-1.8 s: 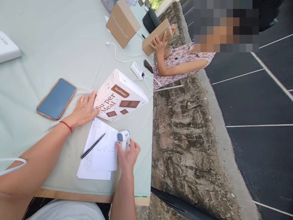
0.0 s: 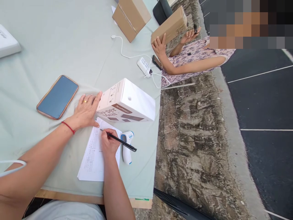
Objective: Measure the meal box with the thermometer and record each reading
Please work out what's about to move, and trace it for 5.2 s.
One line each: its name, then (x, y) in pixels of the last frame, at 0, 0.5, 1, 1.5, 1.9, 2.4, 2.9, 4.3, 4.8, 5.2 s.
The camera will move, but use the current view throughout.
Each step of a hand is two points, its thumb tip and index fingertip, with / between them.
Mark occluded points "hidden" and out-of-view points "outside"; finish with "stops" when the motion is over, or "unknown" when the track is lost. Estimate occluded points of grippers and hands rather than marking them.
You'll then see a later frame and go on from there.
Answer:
white and blue infrared thermometer: (127, 145) (127, 145) (127, 145) (127, 145) (127, 145) (127, 145) (127, 145) (127, 141) (125, 123) (121, 118)
black pen: (119, 141) (120, 141) (119, 140) (120, 141) (122, 141) (121, 141) (121, 141) (92, 153) stops
white Super Meal box: (125, 102) (125, 102) (125, 102) (125, 102) (125, 102) (125, 102) (125, 102) (119, 88) stops
left hand: (98, 126)/(102, 92) (97, 125)/(101, 92) (98, 125)/(101, 92) (99, 125)/(101, 92) (98, 125)/(101, 92) (98, 125)/(101, 92) (99, 125)/(101, 92) (102, 101)/(97, 88) (102, 102)/(97, 89) (102, 104)/(98, 90)
right hand: (104, 131)/(103, 132) (105, 131)/(104, 132) (105, 131)/(104, 132) (105, 131)/(104, 132) (106, 132)/(105, 132) (107, 132)/(106, 132) (106, 131)/(106, 132) (123, 144)/(129, 142) (123, 126)/(118, 123) (120, 120)/(114, 117)

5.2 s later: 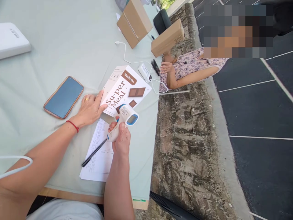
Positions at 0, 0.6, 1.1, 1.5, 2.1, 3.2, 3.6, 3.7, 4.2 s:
white and blue infrared thermometer: (124, 120) (124, 120) (124, 120) (123, 121) (131, 139) (131, 149) stops
black pen: (95, 152) (95, 152) (95, 152) (95, 152) (95, 152) (91, 145) (124, 145) (123, 145) (121, 143)
white Super Meal box: (125, 91) (125, 91) (125, 91) (125, 90) (125, 92) (129, 105) stops
left hand: (106, 105)/(102, 91) (106, 105)/(102, 91) (105, 105)/(101, 91) (106, 105)/(102, 90) (106, 105)/(102, 90) (101, 127)/(106, 94) stops
right hand: (123, 122)/(117, 118) (122, 121)/(115, 120) (123, 121)/(116, 118) (121, 122)/(114, 118) (123, 142)/(120, 144) (102, 147)/(99, 147) (110, 135)/(110, 135) (108, 134)/(108, 135) (106, 133)/(105, 134)

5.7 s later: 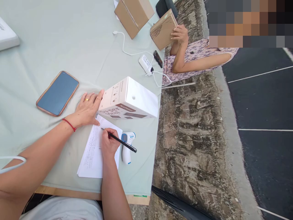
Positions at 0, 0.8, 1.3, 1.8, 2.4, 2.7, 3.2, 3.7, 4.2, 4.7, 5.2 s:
white and blue infrared thermometer: (127, 147) (127, 147) (127, 147) (127, 147) (127, 141) (130, 140) (123, 123) (122, 122) (121, 122) (126, 132) (128, 138)
black pen: (119, 140) (119, 140) (120, 141) (120, 149) (96, 145) stops
white Super Meal box: (127, 100) (127, 100) (127, 100) (128, 98) (123, 91) (123, 93) (124, 92) (125, 92) (125, 92) (124, 91) hidden
left hand: (98, 124)/(103, 90) (99, 124)/(103, 90) (99, 124)/(104, 90) (102, 112)/(102, 89) (105, 101)/(101, 92) stops
right hand: (105, 131)/(104, 131) (105, 131)/(105, 132) (106, 131)/(105, 131) (113, 136)/(112, 131) (121, 143)/(126, 139) (126, 140)/(126, 140) (119, 124)/(115, 120) (118, 124)/(114, 121) (117, 123)/(114, 120) (119, 131)/(119, 130) (121, 140)/(124, 137)

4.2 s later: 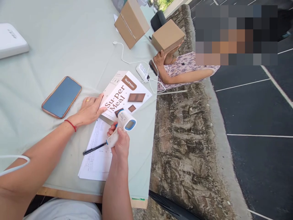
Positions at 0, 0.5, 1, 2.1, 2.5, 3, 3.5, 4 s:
white and blue infrared thermometer: (122, 125) (126, 134) (127, 140) (126, 149) stops
black pen: (96, 148) (96, 148) (96, 148) (134, 146) (118, 145) stops
white Super Meal box: (125, 97) (124, 96) hidden (127, 108) stops
right hand: (118, 126)/(114, 123) (119, 134)/(119, 132) (120, 142)/(123, 140) (113, 141)/(114, 142) (105, 135)/(104, 135) stops

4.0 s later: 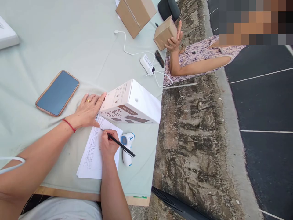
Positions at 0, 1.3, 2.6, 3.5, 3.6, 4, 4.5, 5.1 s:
white and blue infrared thermometer: (127, 148) (127, 148) (127, 148) (126, 142) (124, 140) (129, 128) (124, 123) (124, 123)
black pen: (118, 143) (119, 143) (118, 148) (97, 143) stops
white Super Meal box: (129, 104) (129, 104) (129, 104) (128, 94) stops
left hand: (98, 126)/(106, 93) (99, 125)/(106, 93) (99, 116)/(105, 92) (106, 106)/(105, 90) stops
right hand: (105, 132)/(103, 133) (105, 133)/(104, 133) (111, 132)/(110, 130) (121, 143)/(127, 139) (120, 142)/(126, 138) (127, 129)/(123, 122) (118, 121)/(114, 123) (117, 121)/(115, 123)

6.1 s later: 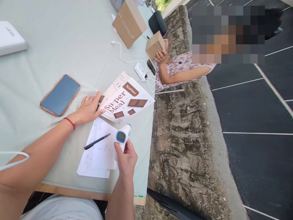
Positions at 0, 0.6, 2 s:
white and blue infrared thermometer: (122, 138) (124, 148) (124, 148)
black pen: (98, 141) (97, 142) (117, 142)
white Super Meal box: (125, 98) (124, 107) (125, 108)
left hand: (104, 110)/(102, 92) (100, 120)/(104, 96) (98, 127)/(105, 97)
right hand: (115, 142)/(119, 138) (107, 141)/(106, 135) (103, 134)/(101, 134)

